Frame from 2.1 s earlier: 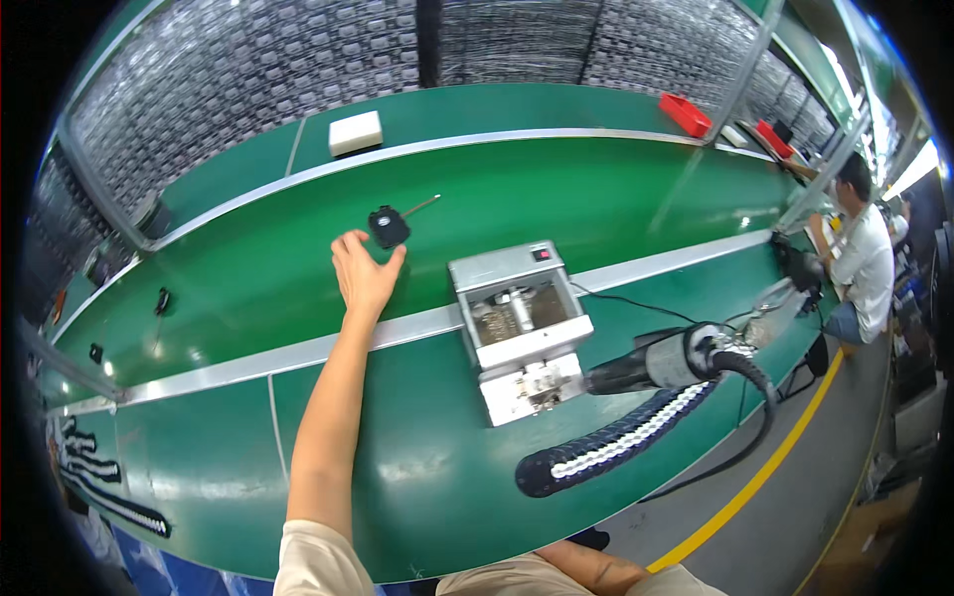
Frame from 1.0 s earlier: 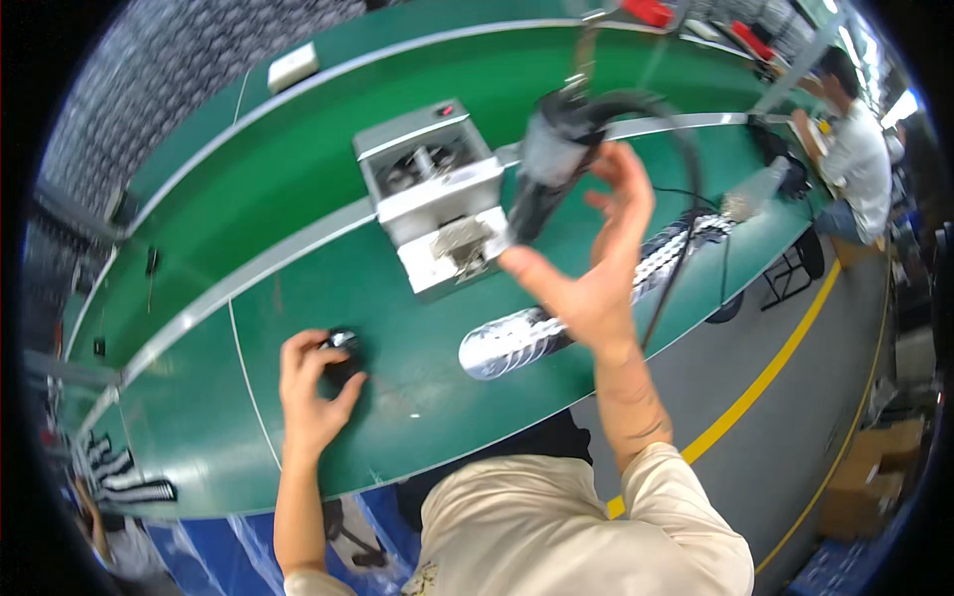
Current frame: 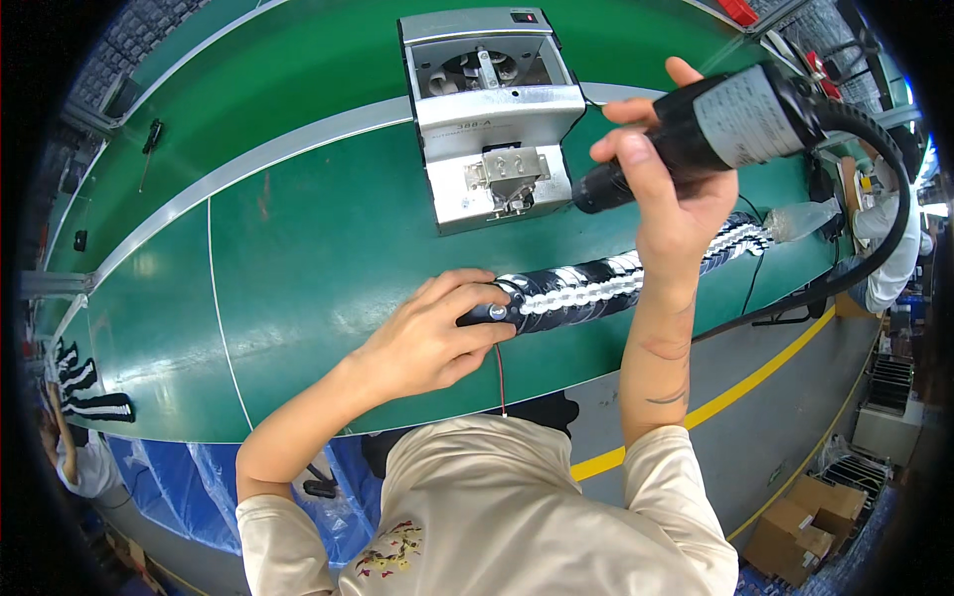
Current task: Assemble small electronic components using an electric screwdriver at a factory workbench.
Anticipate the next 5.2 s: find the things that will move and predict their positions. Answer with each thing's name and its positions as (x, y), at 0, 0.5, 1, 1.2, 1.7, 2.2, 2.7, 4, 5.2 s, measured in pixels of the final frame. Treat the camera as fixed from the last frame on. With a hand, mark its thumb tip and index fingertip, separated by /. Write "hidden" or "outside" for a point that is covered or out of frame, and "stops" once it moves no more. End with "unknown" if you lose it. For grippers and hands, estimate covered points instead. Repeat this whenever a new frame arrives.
black electric screwdriver: (701, 134) (718, 153) (614, 64) (592, 58) (632, 227) (597, 259) (609, 259) (650, 253) (645, 113)
left hand: (479, 347)/(507, 332) (484, 346)/(513, 324) (497, 339)/(512, 328) (498, 339)/(511, 328) (499, 339)/(513, 328) (491, 341)/(508, 331) (498, 341)/(514, 326) (490, 336)/(500, 324) (491, 335)/(501, 321)
right hand: (626, 139)/(670, 67) (688, 145)/(707, 26) (551, 64)/outside (533, 65)/outside (587, 225)/(638, 108) (519, 273)/(580, 199) (508, 290)/(551, 204) (713, 305)/(667, 131) (728, 90)/(632, 3)

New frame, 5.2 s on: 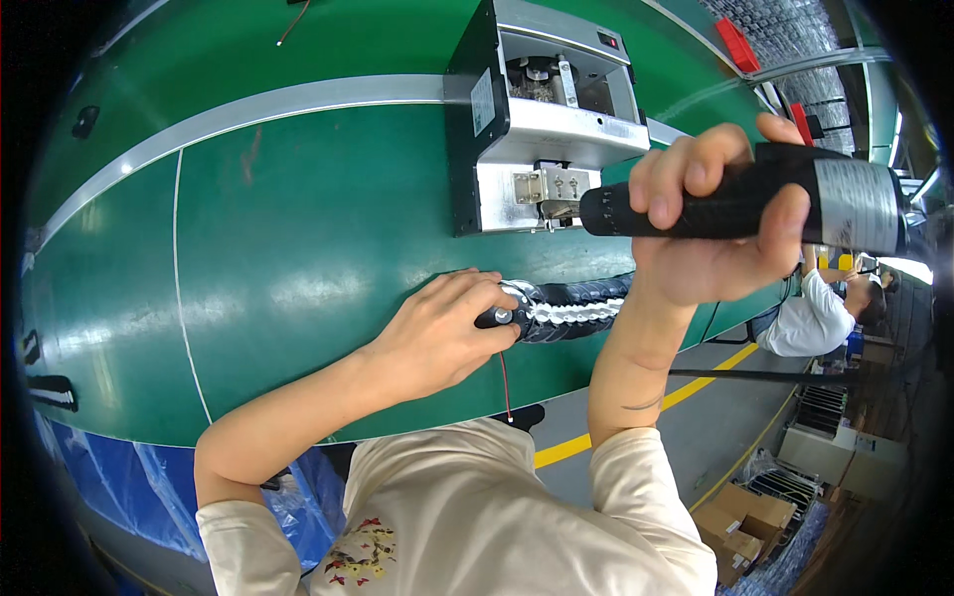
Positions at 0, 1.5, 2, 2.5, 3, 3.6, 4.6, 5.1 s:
black electric screwdriver: (745, 203) (669, 374) (676, 391) (788, 320) (734, 283) (764, 312) (772, 289) (759, 292)
round black component with red wire: (498, 308) (499, 308) (501, 313) (493, 321) (493, 321) (493, 321) (486, 317) (446, 324)
round black component with red wire: (205, 13) (205, 13) (205, 13) (205, 13) outside hidden (109, 229) (109, 229)
round black component with red wire: (85, 121) (85, 121) (85, 121) (85, 121) (85, 121) (114, 85) (116, 190) (116, 190)
left hand: (495, 344)/(509, 332) (496, 346)/(504, 336) (490, 359)/(506, 339) (436, 51)/(464, 7) outside (141, 113)/(131, 85) (472, 358)/(463, 346) (360, 365)/(374, 296)
right hand: (810, 212)/(766, 109) (678, 433)/(679, 315) (633, 452)/(656, 323) (796, 367)/(826, 270) (786, 351)/(803, 266) (771, 345)/(792, 250) (786, 314)/(764, 189) (775, 318)/(758, 196)

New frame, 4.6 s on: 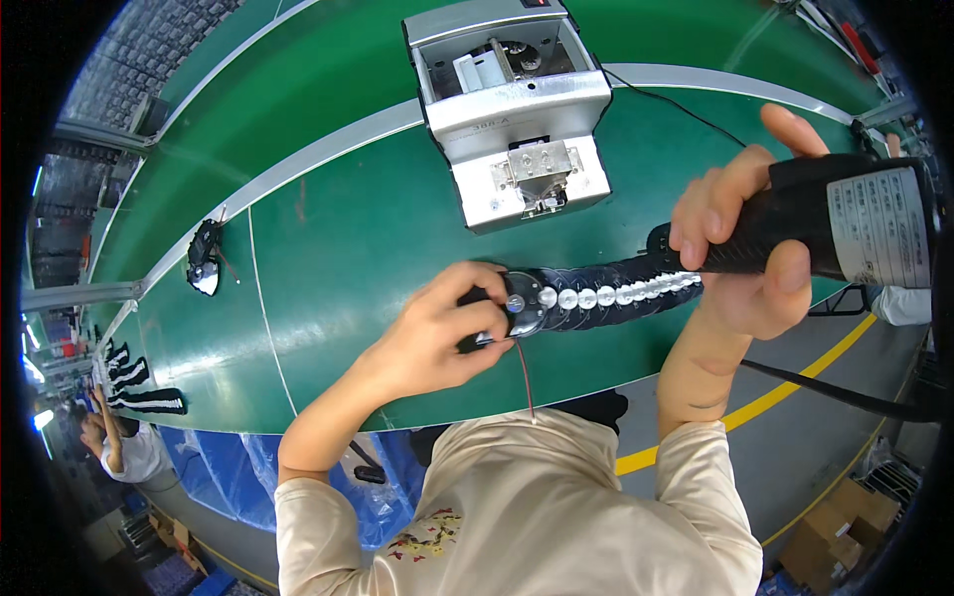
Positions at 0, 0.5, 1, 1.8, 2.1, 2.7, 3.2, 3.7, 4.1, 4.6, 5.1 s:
black electric screwdriver: (797, 223) (781, 232) (791, 234) (794, 229) (796, 232) (787, 245) (785, 236) (779, 235) (779, 244) stops
round black component with red wire: (504, 307) (406, 314) (389, 366) (364, 335) (394, 296) (289, 83) stops
round black component with red wire: (206, 240) (206, 240) (206, 240) (206, 240) (206, 240) (206, 240) (185, 223) (519, 296) (530, 300) (534, 298) (540, 301)
left hand: (505, 348)/(488, 337) (358, 352)/(374, 297) (345, 391)/(354, 349) (314, 322)/(359, 291) (345, 313)/(362, 275) (229, 193)/(211, 176) (207, 239)/(189, 221) (533, 339)/(535, 326) (534, 340)/(550, 324) (533, 338)/(553, 323) (546, 340)/(561, 324)
right hand: (809, 258)/(759, 87) (798, 268)/(756, 99) (779, 276)/(750, 105) (695, 263)/(719, 118) (699, 263)/(720, 121) (768, 291)/(754, 132) (760, 280)/(737, 111) (761, 275)/(728, 106) (759, 291)/(726, 105) stops

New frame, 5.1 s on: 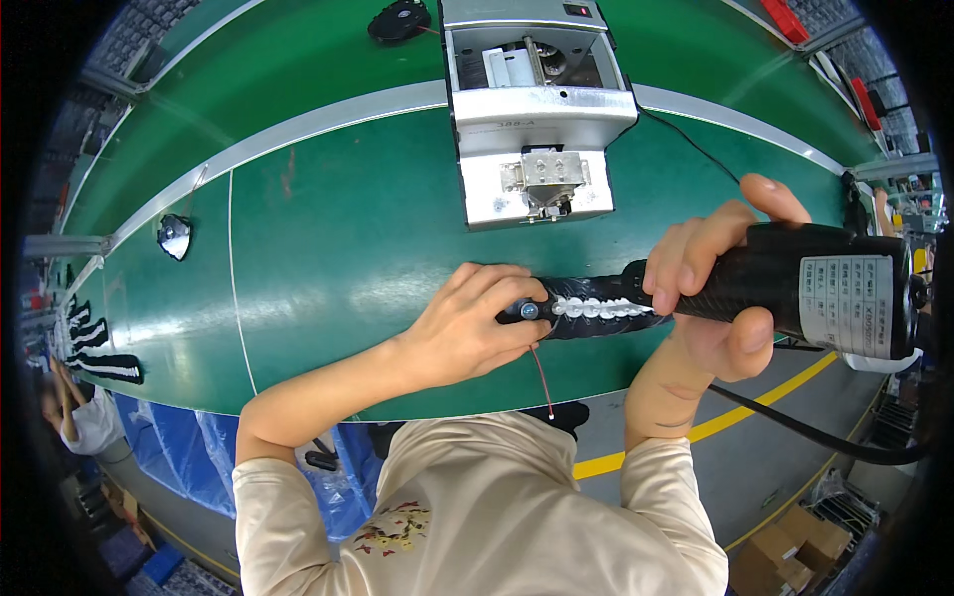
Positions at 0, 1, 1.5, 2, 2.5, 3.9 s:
black electric screwdriver: (775, 286) (700, 122) (701, 138) (641, 298) (620, 323) (625, 398)
round black component with red wire: (523, 305) (504, 310) (503, 310) (496, 311) (494, 313) (488, 316)
left hand: (524, 345)/(542, 330) (519, 349)/(525, 341) (518, 349)/(527, 340) (510, 351)/(530, 339) (510, 352)/(530, 339) (507, 356)/(523, 343)
right hand: (762, 325)/(750, 149) (718, 105)/(670, 26) (700, 127)/(656, 42) (606, 345)/(643, 210) (547, 361)/(605, 232) (573, 425)/(633, 322)

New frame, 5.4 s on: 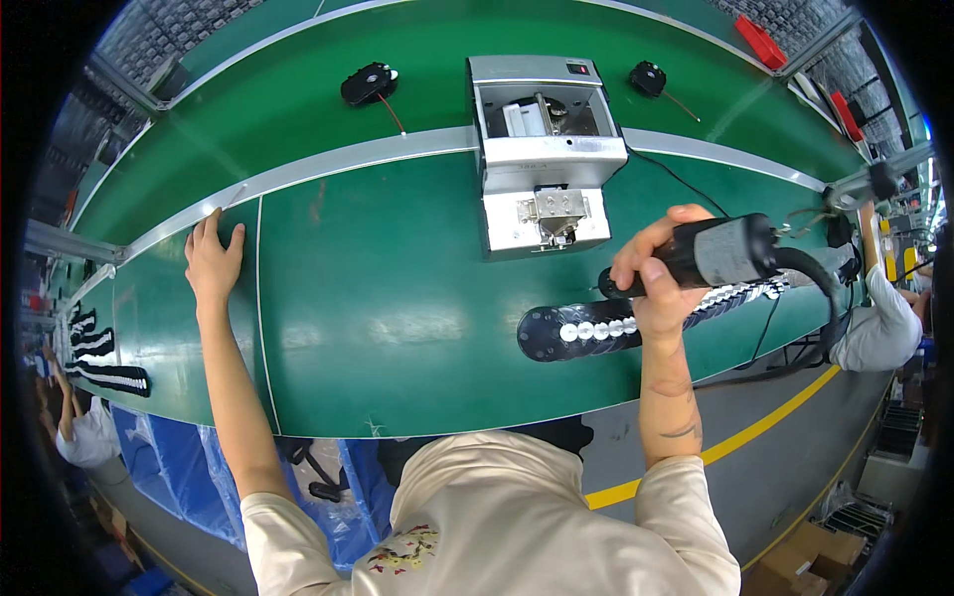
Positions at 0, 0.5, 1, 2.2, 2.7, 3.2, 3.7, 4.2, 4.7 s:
black electric screwdriver: (698, 256) (747, 83) (775, 241) (714, 203) (671, 157) (654, 295) (646, 330) (660, 299) (681, 188)
round black component with red wire: (218, 243) (268, 243) (496, 340) (537, 328) (513, 329) (514, 329) (520, 327) (524, 328) (508, 327)
left hand: (237, 229)/(215, 208) (284, 254)/(270, 198) (489, 368)/(499, 356) (542, 367)/(553, 352) (524, 366)/(531, 357) stops
right hand: (645, 258)/(674, 202) (770, 60)/(763, 27) (825, 247)/(833, 140) (703, 201)/(711, 93) (615, 166)/(629, 95) (602, 311)/(644, 230) (556, 335)/(593, 274) (589, 334)/(617, 226) (666, 167)/(685, 83)

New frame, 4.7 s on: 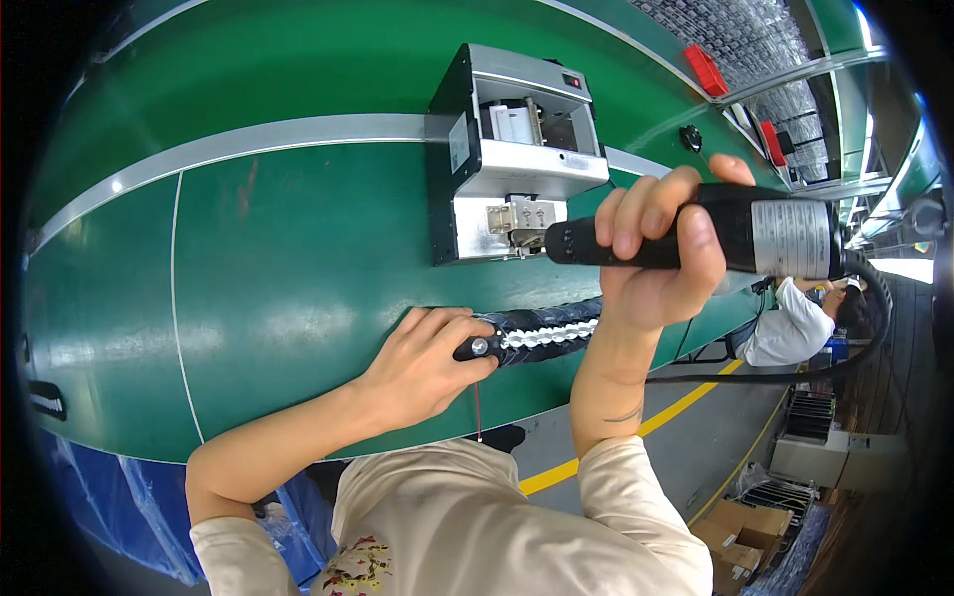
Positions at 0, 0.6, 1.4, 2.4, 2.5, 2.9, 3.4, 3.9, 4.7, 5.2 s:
black electric screwdriver: (701, 235) (666, 291) (623, 394) (622, 334) (617, 336) (618, 344) (725, 275) (728, 259) (700, 228) (690, 249)
round black component with red wire: (475, 340) (475, 340) (478, 340) (482, 340) (482, 340) (480, 341) (409, 346) (349, 35) stops
left hand: (473, 374)/(487, 365) (470, 378)/(490, 365) (472, 380)/(491, 367) (469, 383)/(493, 366) (469, 382)/(494, 366) (470, 381)/(494, 366) (392, 359)/(432, 315) (380, 285)/(379, 262) (513, 367)/(529, 297) (380, 316)/(375, 269)
right hand: (699, 218)/(719, 144) (681, 298)/(688, 220) (584, 421)/(618, 357) (615, 357)/(635, 266) (603, 354)/(622, 279) (599, 366)/(630, 278) (734, 283)/(757, 184) (699, 244)/(731, 191) (664, 211)/(698, 183) (672, 230)/(703, 191)

